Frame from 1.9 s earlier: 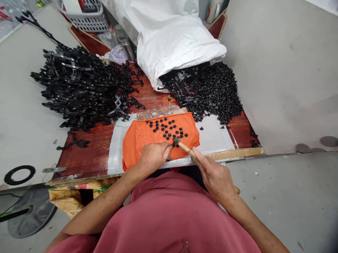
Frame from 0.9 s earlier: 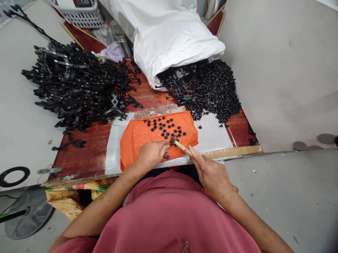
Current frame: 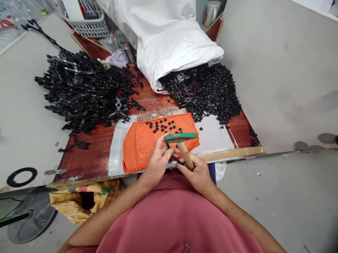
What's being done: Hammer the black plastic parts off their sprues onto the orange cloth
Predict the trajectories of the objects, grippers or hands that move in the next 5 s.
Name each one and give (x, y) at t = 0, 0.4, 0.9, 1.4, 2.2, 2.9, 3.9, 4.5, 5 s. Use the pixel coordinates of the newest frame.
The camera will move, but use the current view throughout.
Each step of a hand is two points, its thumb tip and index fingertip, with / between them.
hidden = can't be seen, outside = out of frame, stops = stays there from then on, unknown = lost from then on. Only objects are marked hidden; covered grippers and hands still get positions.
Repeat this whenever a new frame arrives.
small wooden-handled hammer: (187, 159) (207, 158) (199, 154) (195, 151) (195, 152) (204, 163) (201, 156) stops
black plastic sprue strip: (173, 155) (165, 147) (173, 164) (177, 164) (173, 153) (174, 152) (174, 152) (151, 137) (150, 135)
left hand: (173, 147)/(169, 137) (168, 145)/(170, 146) (183, 159)/(182, 157) (172, 160)/(175, 148) (175, 155)/(176, 151) (173, 143)/(170, 148) (173, 144)/(172, 148) (155, 140)/(157, 133) (155, 137)/(155, 132)
right hand: (177, 164)/(180, 164) (200, 161)/(197, 156) (189, 161)/(187, 155) (187, 155)/(187, 158) (184, 157)/(186, 160) (203, 167)/(199, 161) (203, 163)/(197, 148) (206, 162)/(202, 149) (203, 162)/(199, 150)

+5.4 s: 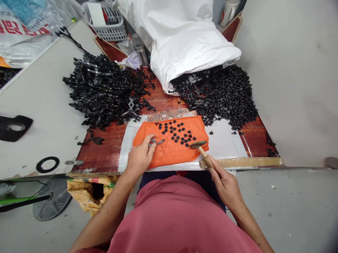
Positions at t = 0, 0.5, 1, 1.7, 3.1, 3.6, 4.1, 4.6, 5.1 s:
small wooden-handled hammer: (209, 162) (208, 162) (208, 161) (208, 161) (201, 152) (186, 141) (184, 140) (213, 138) (214, 143)
black plastic sprue strip: (154, 141) (151, 141) (151, 127) (156, 128) (157, 127) (159, 130) (158, 130) (95, 76) hidden
left hand: (154, 143)/(153, 135) (156, 145)/(155, 144) (150, 130)/(148, 137) (158, 134)/(157, 137) (159, 133)/(157, 138) (160, 133)/(158, 138) (161, 134)/(159, 139) (116, 91)/(111, 79) (153, 124)/(153, 128)
right hand: (211, 169)/(207, 156) (210, 169)/(207, 156) (210, 168)/(207, 156) (210, 168)/(208, 157) (203, 158)/(199, 146) (188, 144)/(182, 131) (185, 144)/(179, 131) (216, 144)/(213, 133) (216, 149)/(213, 139)

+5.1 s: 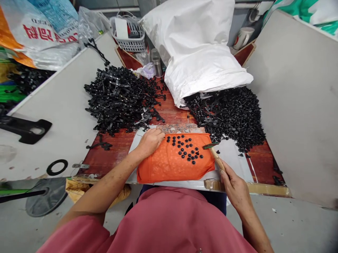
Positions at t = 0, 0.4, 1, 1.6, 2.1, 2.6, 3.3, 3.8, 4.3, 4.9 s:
black plastic sprue strip: hidden hidden hidden hidden (206, 97) (170, 135) (160, 143) stops
left hand: (162, 137)/(161, 140) (168, 153)/(168, 153) (159, 159)/(160, 143) (197, 107)/(199, 106) (202, 101)/(209, 95) (174, 141)/(171, 136) (159, 140)/(157, 146) stops

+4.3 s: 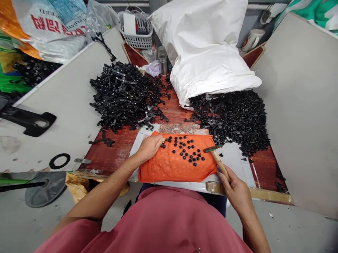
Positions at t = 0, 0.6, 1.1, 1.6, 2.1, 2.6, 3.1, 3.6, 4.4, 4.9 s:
small wooden-handled hammer: (222, 167) (222, 167) (213, 159) (190, 152) (189, 151) (189, 151) (188, 153) (187, 153) (209, 160) (207, 160)
left hand: (163, 139)/(162, 145) (164, 140)/(163, 145) (164, 139)/(161, 146) (165, 140)/(162, 145) (164, 140)/(161, 146) (147, 135)/(147, 132) (157, 138)/(156, 127) (163, 139)/(159, 143) (166, 135)/(162, 144) (167, 137)/(163, 145)
right hand: (221, 173)/(221, 164) (220, 172)/(220, 164) (215, 165)/(211, 153) (191, 155)/(187, 143) (191, 154)/(186, 141) (189, 154)/(184, 141) (189, 156)/(184, 144) (188, 157)/(183, 144) (213, 167)/(208, 154) (211, 166)/(207, 154)

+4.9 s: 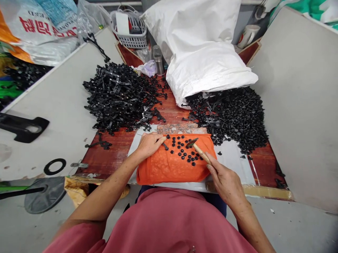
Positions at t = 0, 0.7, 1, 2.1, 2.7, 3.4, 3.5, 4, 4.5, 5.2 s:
small wooden-handled hammer: (206, 160) (203, 158) (202, 156) (188, 146) (188, 147) (200, 153) (202, 157) (202, 166) stops
black plastic sprue strip: (163, 143) (163, 143) (163, 143) (158, 140) (155, 133) (157, 154) (159, 158) (164, 160) stops
left hand: (165, 138)/(161, 145) (164, 137)/(160, 145) (165, 138)/(160, 145) (155, 145)/(153, 136) (157, 139)/(155, 122) (162, 151)/(166, 146) (162, 152)/(166, 150) (164, 153)/(168, 151) stops
right hand: (210, 166)/(205, 153) (204, 162)/(200, 149) (204, 160)/(198, 147) (188, 150)/(184, 137) (189, 152)/(184, 138) (203, 162)/(199, 146) (205, 165)/(201, 149) (204, 173)/(200, 158) (203, 172)/(200, 158) (202, 172)/(198, 158)

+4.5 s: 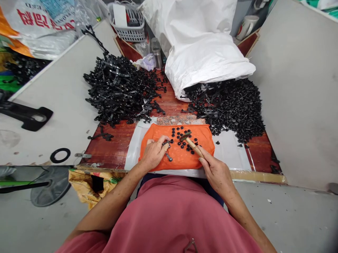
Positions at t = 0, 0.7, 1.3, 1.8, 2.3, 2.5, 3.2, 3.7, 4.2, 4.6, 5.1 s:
small wooden-handled hammer: (200, 154) (199, 155) (197, 155) (194, 147) (191, 151) (190, 151) (223, 159) stops
black plastic sprue strip: hidden hidden hidden hidden hidden hidden hidden (220, 86) (171, 143) (173, 148) (173, 149)
left hand: (167, 144)/(170, 142) (166, 143)/(169, 142) (166, 142)/(169, 141) (166, 142)/(169, 140) (166, 142)/(168, 140) (167, 143)/(168, 141) (196, 104)/(196, 105) (224, 89)/(222, 92) (172, 142)/(167, 149) (174, 144)/(170, 152) (176, 145)/(173, 152)
right hand: (202, 158)/(198, 146) (200, 159)/(196, 146) (199, 158)/(194, 146) (195, 155)/(190, 140) (193, 155)/(187, 142) (192, 155)/(186, 142) (227, 165)/(222, 153) (229, 165)/(223, 154) (225, 164)/(221, 153) stops

